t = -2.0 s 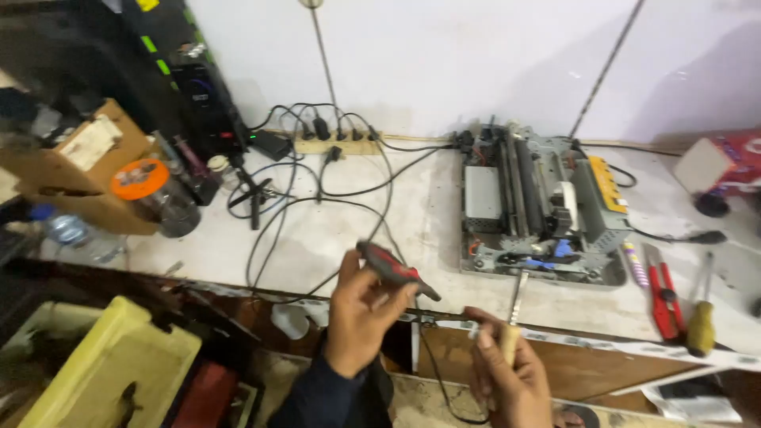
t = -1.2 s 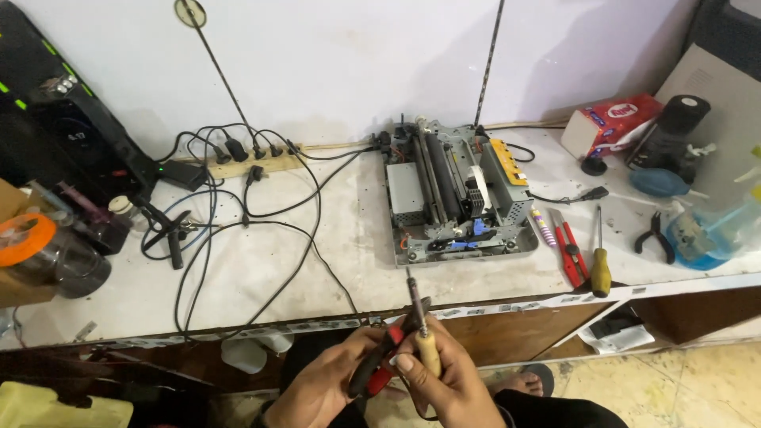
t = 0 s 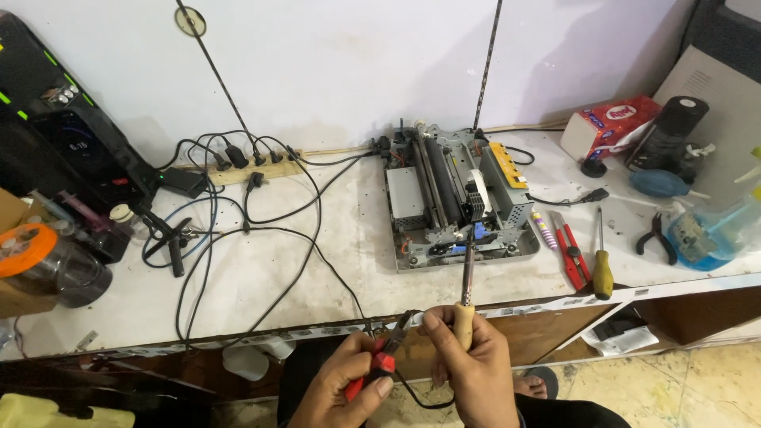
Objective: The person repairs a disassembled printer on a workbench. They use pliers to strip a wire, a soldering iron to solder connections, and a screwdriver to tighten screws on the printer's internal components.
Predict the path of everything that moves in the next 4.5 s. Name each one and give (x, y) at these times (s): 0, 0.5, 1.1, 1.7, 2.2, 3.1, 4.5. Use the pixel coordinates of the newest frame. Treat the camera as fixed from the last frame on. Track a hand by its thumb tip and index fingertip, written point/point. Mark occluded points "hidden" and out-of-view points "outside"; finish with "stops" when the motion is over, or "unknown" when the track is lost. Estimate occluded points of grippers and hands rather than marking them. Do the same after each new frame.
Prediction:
red and black pliers: (380, 359) (379, 358) (378, 359) (371, 335) (353, 184) (367, 199) (366, 201)
wooden-handled soldering iron: (465, 309) (459, 308) (457, 306) (460, 301) (480, 251) hidden (428, 233)
small white plastic piece: (416, 320) (413, 318) (413, 317) (397, 220) (383, 139) (387, 162) (389, 166)
left hand: (389, 378)/(392, 383) (387, 377)/(391, 382) (387, 377)/(388, 383) (377, 356)/(356, 314) (364, 199)/(358, 163) (375, 210)/(371, 181) (376, 214)/(371, 182)
right hand: (427, 315)/(427, 330) (423, 316)/(422, 328) (422, 314)/(421, 326) (448, 315)/(439, 295) (465, 299)/(455, 254) unknown

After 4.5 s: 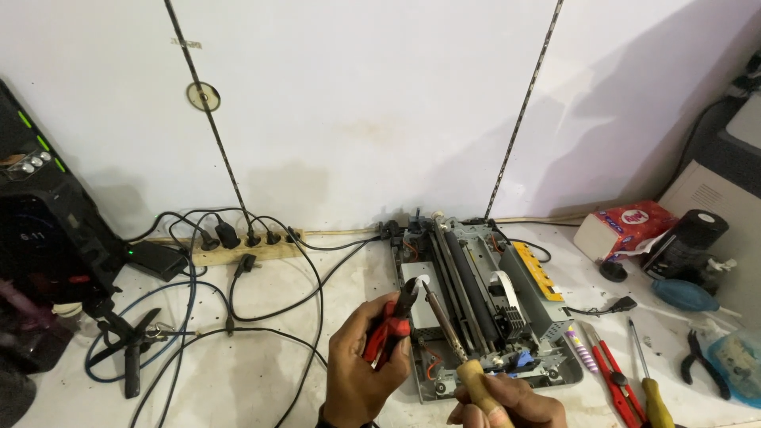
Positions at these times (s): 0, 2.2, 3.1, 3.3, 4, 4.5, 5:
red and black pliers: (394, 323) (385, 327) (384, 328) (382, 328) (385, 330) (387, 332) (359, 308)
wooden-handled soldering iron: (467, 366) (468, 363) (465, 364) (462, 364) (463, 363) (463, 362) (475, 351)
small white plastic piece: (422, 281) (419, 289) (418, 290) (416, 288) (420, 292) (424, 293) (380, 263)
left hand: (407, 342)/(399, 298) (394, 350)/(391, 302) (391, 349)/(388, 302) (389, 351)/(386, 302) (388, 354)/(386, 303) (393, 350)/(389, 304) (368, 326)/(365, 295)
right hand: (477, 403)/(491, 381) (478, 406)/(492, 373) (456, 402)/(489, 371) (457, 396)/(483, 369) unknown

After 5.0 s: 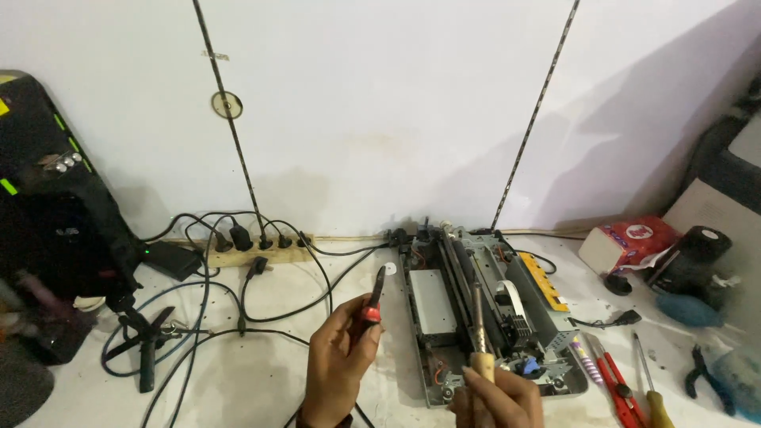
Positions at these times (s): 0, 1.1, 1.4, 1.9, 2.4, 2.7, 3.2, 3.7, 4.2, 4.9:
red and black pliers: (370, 311) (328, 317) (338, 321) (348, 324) (265, 349) (260, 369) stops
wooden-handled soldering iron: (482, 355) (364, 352) stops
small white plastic piece: (390, 269) (353, 270) (365, 274) (375, 278) hidden hidden hidden (509, 412) (480, 405) (446, 397)
left hand: (377, 330)/(375, 300) (339, 331)/(336, 302) (347, 335)/(346, 304) (342, 325)/(354, 308) (255, 340)/(256, 350) (252, 356)/(242, 360) (496, 408)/(480, 405) (511, 410)/(515, 416) (444, 365)/(433, 390) (435, 411)/(439, 409)
right hand: (460, 386)/(461, 379) (386, 317)/(385, 304) (373, 277)/(368, 288) (384, 279)/(385, 294) (437, 413)/outside (500, 416)/outside (495, 413)/(484, 425) (519, 418)/outside (501, 413)/outside (452, 396)/(456, 407)

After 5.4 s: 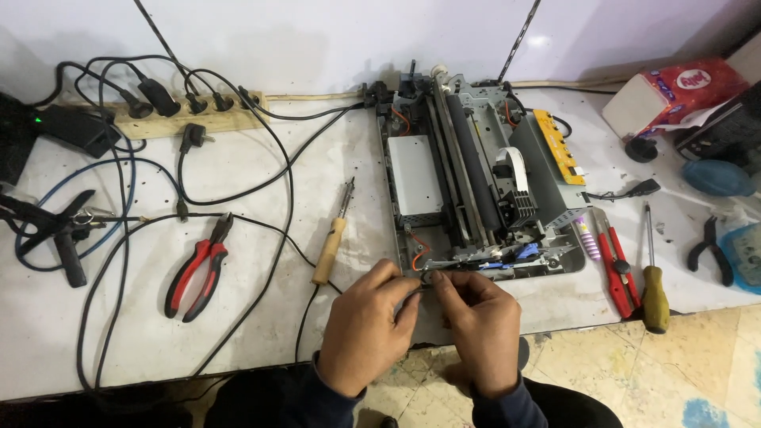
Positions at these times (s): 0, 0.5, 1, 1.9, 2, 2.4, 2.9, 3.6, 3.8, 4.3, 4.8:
yellow-handled screwdriver: (653, 273) (653, 273) (653, 273) (653, 273) (653, 273) (653, 273) (653, 274) (703, 305) (707, 343) (589, 422) (559, 427)
left hand: (416, 295)/(418, 289) (417, 297)/(424, 274) (414, 295)/(422, 275) (415, 296)/(424, 277) (415, 296)/(423, 276) (359, 260)/(365, 253) (291, 244)/(270, 223) (373, 256)/(367, 234) (399, 274)/(393, 245) (493, 326)/(490, 282) (475, 319)/(494, 313)
right hand: (437, 278)/(436, 285) (433, 278)/(436, 281) (440, 285)/(437, 281) (438, 285)/(435, 281) (438, 285)/(435, 282) (497, 321)/(488, 308) (653, 272)/(667, 274) (699, 319)/(700, 309) (705, 364)/(697, 347) outside outside

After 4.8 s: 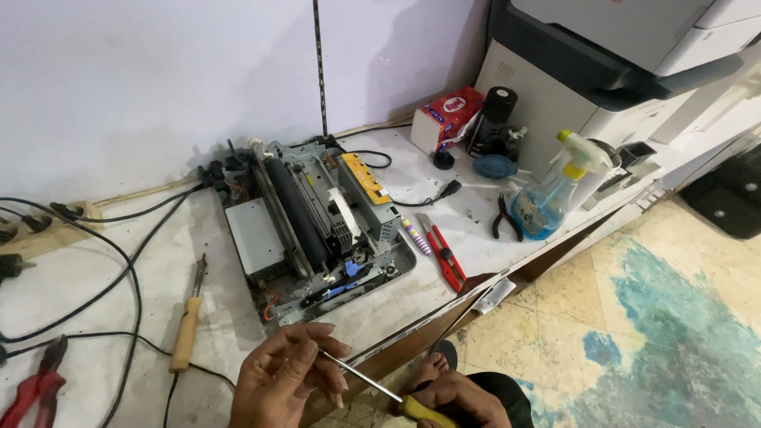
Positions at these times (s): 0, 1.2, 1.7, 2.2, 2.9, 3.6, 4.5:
yellow-handled screwdriver: (410, 407) (441, 371) (393, 283) (279, 281) (272, 282) (271, 282) (260, 288)
left hand: (312, 343)/(334, 332) (339, 361)/(356, 334) (339, 362)/(331, 380) (277, 351)/(271, 335) (294, 347)/(278, 324) stops
right hand: (414, 413)/(418, 406) (468, 387)/(482, 358) (423, 277)/(450, 196) (278, 281)/(265, 214) (268, 283)/(253, 221) (266, 285)/(248, 224) (215, 294)/(231, 244)

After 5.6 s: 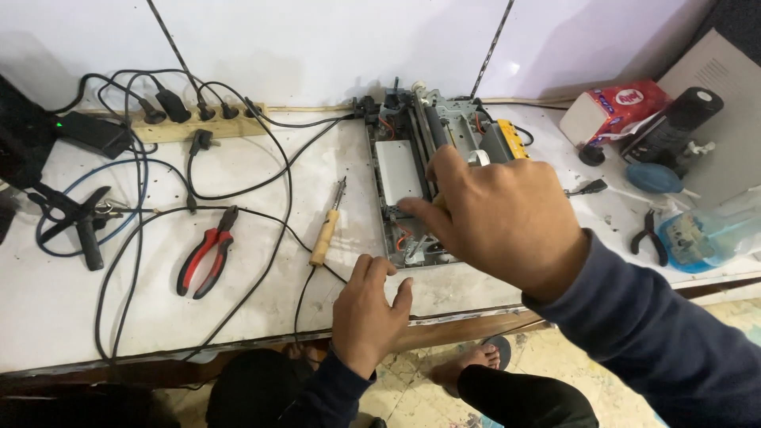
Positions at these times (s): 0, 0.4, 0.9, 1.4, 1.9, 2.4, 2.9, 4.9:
yellow-handled screwdriver: (438, 212) (442, 212) (440, 212) (439, 210) (437, 209) (443, 210) (436, 212) (641, 386)
left hand: (408, 283)/(392, 278) (410, 283)/(398, 272) (411, 285)/(399, 267) (415, 286)/(408, 267) (413, 285)/(406, 263) (424, 288)/(419, 259) (425, 288)/(417, 257) (425, 283)/(415, 264)
right hand: (405, 205)/(459, 193) (410, 209)/(459, 201) (421, 197)/(461, 196) (410, 206)/(455, 188) (434, 191)/(455, 186) (437, 203)/(456, 193) (427, 197)/(450, 195) (688, 420)/(699, 407)

